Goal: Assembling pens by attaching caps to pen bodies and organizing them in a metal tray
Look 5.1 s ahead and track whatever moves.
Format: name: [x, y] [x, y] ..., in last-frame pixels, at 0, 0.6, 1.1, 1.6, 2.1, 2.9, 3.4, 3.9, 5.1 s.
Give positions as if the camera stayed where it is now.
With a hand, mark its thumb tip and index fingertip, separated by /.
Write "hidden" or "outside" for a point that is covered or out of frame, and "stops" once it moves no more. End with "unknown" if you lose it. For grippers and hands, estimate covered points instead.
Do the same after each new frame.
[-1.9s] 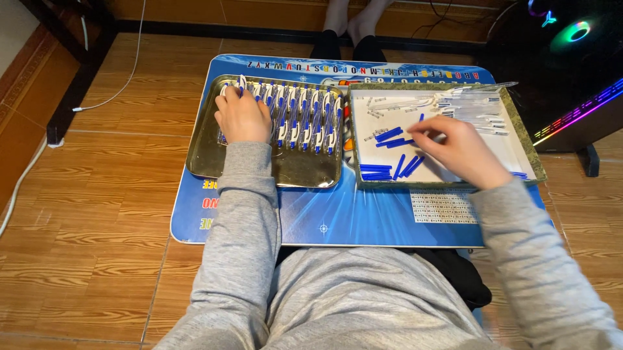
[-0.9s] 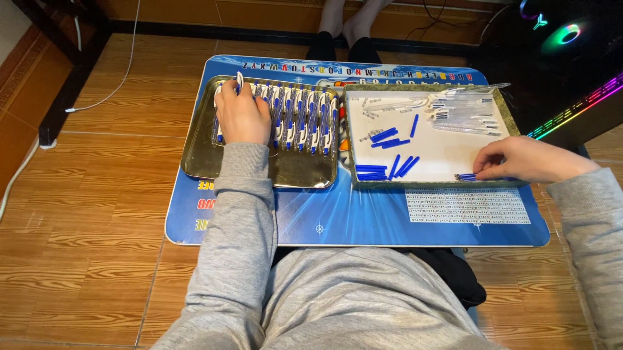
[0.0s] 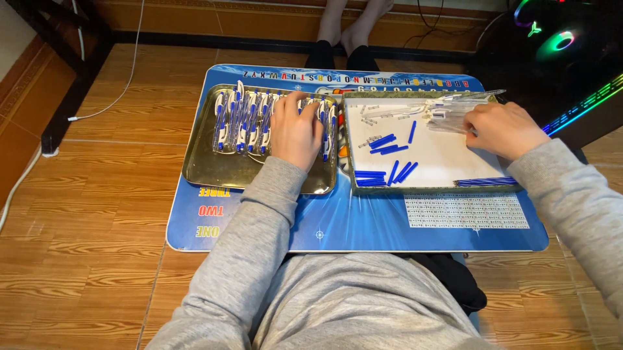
clear pen barrel with white clip: [458, 129] [377, 92] [345, 79] [348, 80] [347, 80] [322, 98] [322, 111] stops
small metal spring: hidden hidden hidden hidden [359, 108] [361, 76] [339, 97] hidden hidden
left hand: [314, 121]/[317, 104] [358, 123]/[361, 107] [337, 109]/[338, 98] [339, 111]/[340, 100] [340, 110]/[340, 98] [334, 103]/[330, 78] [340, 108]/[341, 95] [337, 104]/[333, 99] [340, 111]/[338, 102]
right hand: [472, 137]/[475, 129] [371, 112]/[367, 96] [358, 123]/[356, 112] [365, 114]/[364, 117] [364, 112]/[358, 108] [361, 83]/[356, 74] [344, 98]/[340, 90] [394, 158]/[391, 154] [468, 167]/[467, 164]

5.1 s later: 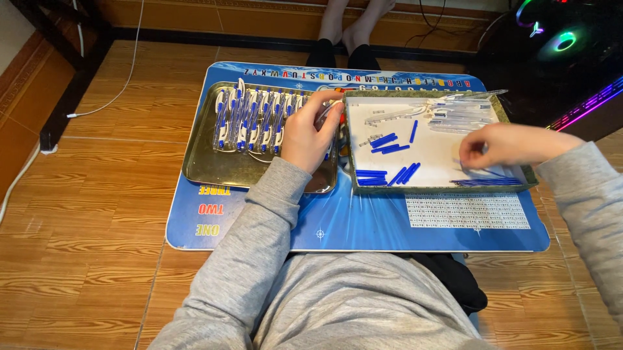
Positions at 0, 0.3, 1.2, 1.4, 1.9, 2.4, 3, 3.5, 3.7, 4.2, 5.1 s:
clear pen barrel with white clip: [328, 110] [335, 124] [341, 133] [335, 124] [339, 124] [338, 126] [340, 126] [342, 126] [342, 127] [342, 128] [335, 123]
thin blue ink refill: [479, 173] [411, 120] [370, 123] hidden hidden hidden hidden hidden hidden hidden hidden
blue plastic pen cap: [414, 131] [414, 131] [414, 131] [414, 131] hidden hidden hidden hidden hidden [388, 120] [366, 106]
left hand: [341, 109]/[340, 100] [356, 122]/[354, 115] [359, 130]/[361, 124] [352, 120]/[355, 114] [353, 121]/[356, 115] [355, 123]/[357, 118] [356, 123]/[357, 118] [356, 124]/[358, 120] [357, 125]/[358, 120] [357, 124]/[359, 117] [353, 118]/[355, 111]
right hand: [469, 166]/[468, 164] [420, 127]/[419, 125] [369, 91]/[361, 97] [367, 84]/[362, 86] [355, 127]/[358, 123] [358, 125]/[357, 119] [390, 112]/[393, 108] [416, 129]/[411, 120] [419, 131]/[416, 122] [388, 121]/[380, 106] [372, 103]/[368, 97]

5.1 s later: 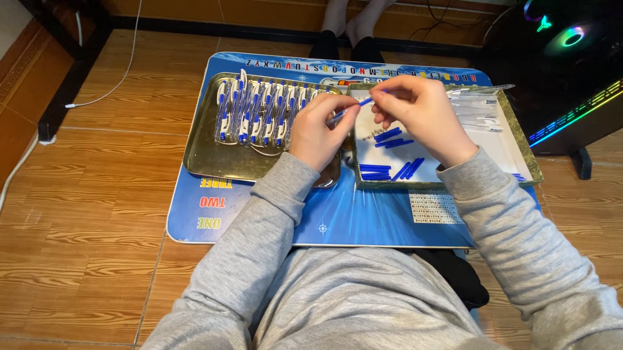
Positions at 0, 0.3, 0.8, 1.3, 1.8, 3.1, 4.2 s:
clear pen barrel with white clip: [338, 116] [336, 118] [341, 111] [304, 75] [228, 89] hidden hidden
left hand: [356, 112]/[358, 104] [355, 109]/[357, 105] [355, 113]/[355, 105] [309, 73]/[308, 63] [225, 92]/[223, 84] [236, 85]/[233, 82] [245, 79]/[243, 79]
right hand: [376, 96]/[372, 90] [376, 98]/[375, 84] [373, 110]/[359, 109] [407, 115]/[394, 114] [404, 120]/[391, 120] [468, 167]/[473, 162] [476, 135]/[478, 123]

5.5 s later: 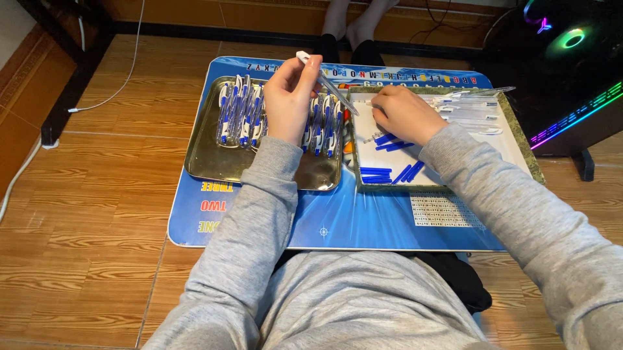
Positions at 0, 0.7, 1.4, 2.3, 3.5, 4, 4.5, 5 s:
clear pen barrel with white clip: [327, 84] [324, 93] [322, 95] [323, 96] [331, 98] [328, 98] [347, 113] [351, 118]
thin blue ink refill: hidden hidden hidden hidden hidden [484, 182] [451, 130] [386, 113]
small metal spring: hidden [370, 143] [366, 132] [368, 130] hidden hidden hidden hidden
left hand: [317, 63]/[319, 64] [312, 62]/[317, 61] [317, 66]/[322, 64] [317, 66]/[323, 66] [355, 95]/[358, 86] [352, 93]/[353, 86] [364, 116]/[365, 106] [371, 120]/[371, 116]
right hand: [376, 110]/[374, 103] [378, 143]/[376, 136] [375, 143]/[378, 138] [375, 132]/[373, 130] [395, 93]/[393, 84] [475, 184]/[473, 181] [449, 141]/[449, 135] [398, 120]/[398, 116]

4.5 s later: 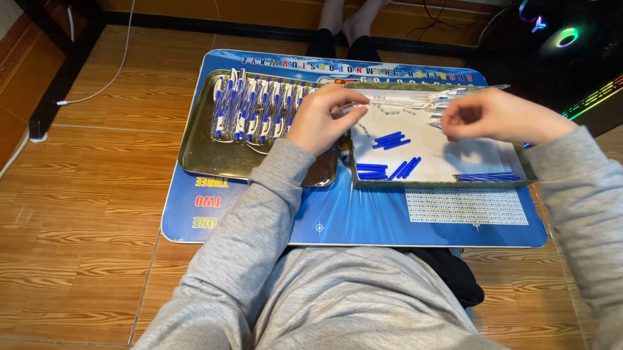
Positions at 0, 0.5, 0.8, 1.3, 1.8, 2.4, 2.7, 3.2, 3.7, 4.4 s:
clear pen barrel with white clip: [347, 107] [350, 113] [354, 112] [335, 95] [339, 92] [342, 102] [340, 102] [337, 99] [358, 104] [303, 85]
thin blue ink refill: [450, 126] [386, 109] [372, 109] hidden hidden hidden hidden hidden hidden hidden
blue plastic pen cap: [372, 167] [372, 167] [372, 167] [372, 167] [372, 169] [388, 87] [381, 88] [377, 83] hidden hidden
left hand: [364, 110]/[364, 101] [371, 115]/[370, 111] [372, 116]/[371, 109] [358, 92]/[359, 84] [357, 92]/[358, 83] [366, 102]/[369, 93] [366, 100]/[366, 91] [362, 98]/[363, 90] [373, 106]/[374, 98] [303, 91]/[311, 65]
right hand: [448, 137]/[447, 132] [397, 116]/[398, 111] [385, 115]/[388, 111] [396, 90]/[390, 94] [379, 174]/[385, 168] [389, 91]/[384, 83] [385, 88]/[380, 75] [391, 82]/[391, 74] [384, 116]/[378, 102] [410, 118]/[399, 110]

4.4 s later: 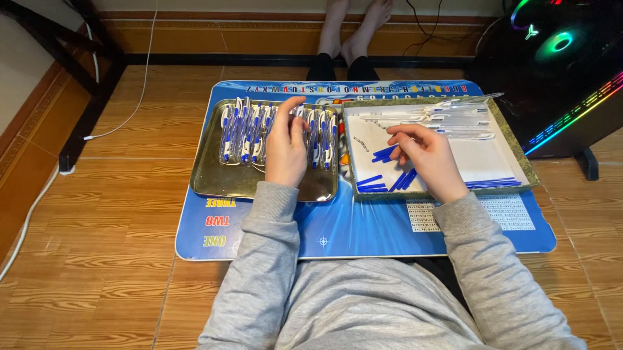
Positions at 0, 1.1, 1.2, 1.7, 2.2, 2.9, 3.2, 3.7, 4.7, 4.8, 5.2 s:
clear pen barrel with white clip: [295, 115] [241, 109] [243, 108] [241, 108] [237, 125] stops
clear pen barrel with white clip: [464, 135] [464, 135] [464, 135] [464, 135] [464, 135] [447, 139] [448, 135] [371, 111] [312, 105] stops
left hand: [297, 119]/[303, 96] [252, 124]/[253, 119] [251, 125]/[254, 124] [262, 124]/[258, 123] [302, 129]/[301, 123] [306, 132]/[307, 126] [307, 131]/[308, 126] [377, 117]/[371, 94] [318, 105]/[319, 102] stops
right hand: [399, 137]/[389, 130] [396, 142]/[385, 139] [395, 142]/[385, 139] [417, 152]/[414, 145] [467, 188]/[465, 186] [461, 143]/[457, 129] [461, 139]/[456, 127] [377, 117]/[371, 104] [361, 150]/[356, 149] [363, 150]/[357, 145] [370, 122]/[360, 115]

